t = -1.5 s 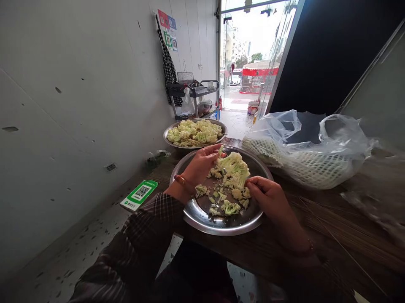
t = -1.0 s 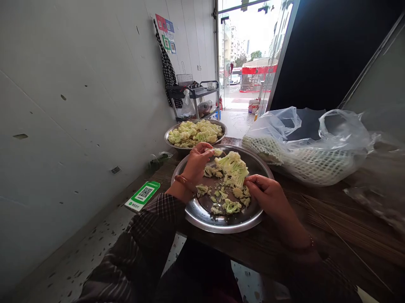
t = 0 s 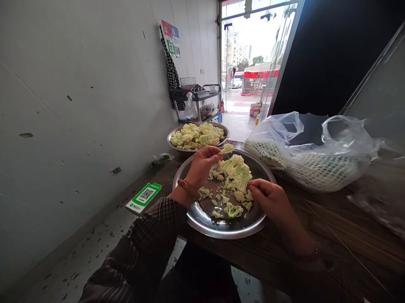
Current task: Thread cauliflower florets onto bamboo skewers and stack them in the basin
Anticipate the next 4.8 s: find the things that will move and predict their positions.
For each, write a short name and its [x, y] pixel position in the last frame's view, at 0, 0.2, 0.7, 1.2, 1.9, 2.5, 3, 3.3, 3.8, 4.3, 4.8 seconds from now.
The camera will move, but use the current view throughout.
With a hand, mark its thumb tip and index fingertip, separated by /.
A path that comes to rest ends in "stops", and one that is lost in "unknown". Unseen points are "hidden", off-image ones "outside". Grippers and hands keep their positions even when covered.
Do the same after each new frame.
bamboo skewer with cauliflower: [237, 172] [237, 172] [238, 172] [238, 172] [239, 172] [237, 171] [233, 170] [234, 170] [240, 163] [243, 163] [245, 164]
small cauliflower floret: [227, 149] [227, 149] [229, 149] [228, 149] [231, 154] [232, 152] [227, 150] [230, 151] [233, 145] [236, 145] [239, 146]
left hand: [224, 155]/[221, 153] [224, 155]/[220, 153] [225, 155]/[222, 154] [225, 156]/[222, 154] [227, 161]/[225, 159] [229, 154]/[230, 157] [226, 151]/[227, 156] [228, 152]/[228, 158] [236, 155]/[236, 151] [246, 157]/[243, 153] [250, 160]/[244, 153]
right hand: [249, 187]/[246, 193] [249, 187]/[245, 192] [249, 187]/[246, 193] [250, 187]/[247, 193] [250, 187]/[247, 191] [247, 186]/[244, 190] [246, 188]/[241, 188] [248, 188]/[243, 188] [249, 182]/[245, 185] [251, 181]/[246, 183] [253, 182]/[246, 181]

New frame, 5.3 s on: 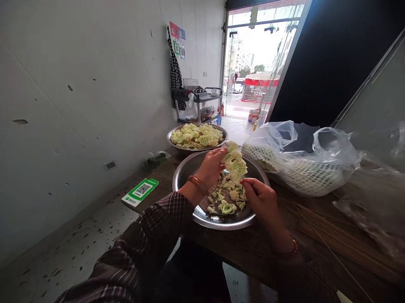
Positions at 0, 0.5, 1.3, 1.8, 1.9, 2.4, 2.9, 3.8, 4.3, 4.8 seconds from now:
bamboo skewer with cauliflower: [236, 165] [238, 166] [241, 166] [243, 166] [242, 166] [241, 167] [230, 169] [198, 138] [197, 125] [189, 133]
left hand: [230, 148]/[229, 150] [233, 151]/[228, 156] [242, 159]/[239, 152] [245, 160]/[241, 157] [243, 158]/[240, 154] [237, 153]/[232, 157] [228, 151]/[226, 156] [176, 161]/[177, 158] [176, 168]/[180, 168] [178, 169]/[182, 170]
right hand: [245, 184]/[239, 184] [246, 184]/[240, 184] [247, 183]/[241, 184] [248, 184]/[242, 186] [248, 183]/[242, 185] [247, 185]/[241, 187] [241, 191]/[238, 187] [209, 148]/[211, 150] [204, 132]/[206, 134] [198, 133]/[200, 136]

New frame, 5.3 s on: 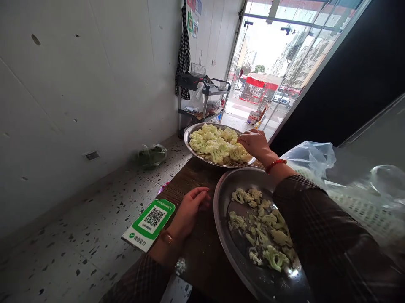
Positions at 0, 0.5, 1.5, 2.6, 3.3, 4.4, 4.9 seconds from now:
bamboo skewer: hidden hidden hidden hidden [368, 252] [342, 214] [330, 216]
long-stemmed cauliflower floret: hidden hidden hidden hidden hidden [292, 213] [328, 204]
left hand: [210, 191]/[210, 191] [209, 191]/[209, 190] [208, 188]/[207, 187] [295, 172]/[293, 170] [300, 191]/[300, 192] [291, 217]/[292, 213] [329, 211]/[327, 203]
right hand: [238, 142]/[237, 145] [222, 159]/[218, 146] [242, 178]/[240, 150] [363, 266]/[358, 266] [368, 248]/[365, 248] [349, 222]/[331, 216] [339, 233]/[323, 215]

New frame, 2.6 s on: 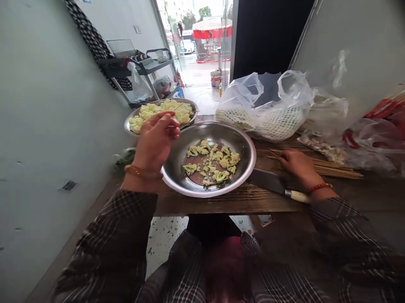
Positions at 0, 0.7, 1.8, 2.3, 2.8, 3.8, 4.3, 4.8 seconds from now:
bamboo skewer: hidden [283, 147] [233, 130] [226, 135] [225, 135] [224, 137] [225, 139] [226, 140]
long-stemmed cauliflower floret: hidden hidden [217, 147] [218, 128] [219, 129] [217, 131] [220, 134] [224, 137]
left hand: [175, 116]/[175, 115] [212, 128]/[213, 129] [216, 150]/[218, 147] [216, 132]/[220, 127] [219, 132]/[220, 129] [219, 129]/[218, 133] [221, 133]/[220, 138] [225, 138]/[223, 143]
right hand: [280, 157]/[280, 159] [281, 145]/[282, 146] [234, 133]/[230, 135] [232, 143]/[223, 136] [233, 143]/[222, 137] [231, 145]/[221, 140] [232, 145]/[223, 143] [232, 146]/[222, 145]

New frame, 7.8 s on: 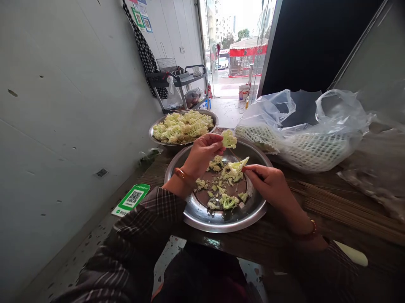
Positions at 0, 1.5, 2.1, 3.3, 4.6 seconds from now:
bamboo skewer: [240, 167] [242, 166] [244, 163] [257, 155] [243, 166]
long-stemmed cauliflower floret: [237, 166] [239, 165] [238, 164] [250, 156] [237, 169]
broad cauliflower floret: [228, 139] [232, 143] [243, 151] [258, 145] [241, 155]
left hand: [226, 143]/[222, 140] [231, 150]/[225, 147] [241, 151]/[240, 155] [239, 173]/[238, 173] [223, 141]/[218, 139]
right hand: [245, 171]/[238, 173] [246, 171]/[241, 173] [247, 167]/[242, 171] [259, 160]/[252, 162] [248, 170]/[242, 173]

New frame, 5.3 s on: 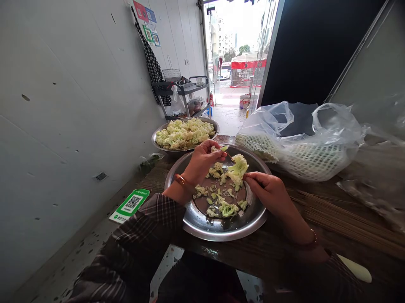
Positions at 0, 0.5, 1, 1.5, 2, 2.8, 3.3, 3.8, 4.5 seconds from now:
small cauliflower floret: [220, 149] [220, 150] [221, 150] [223, 149] [225, 149] [234, 160] [233, 160] [231, 154] [229, 153]

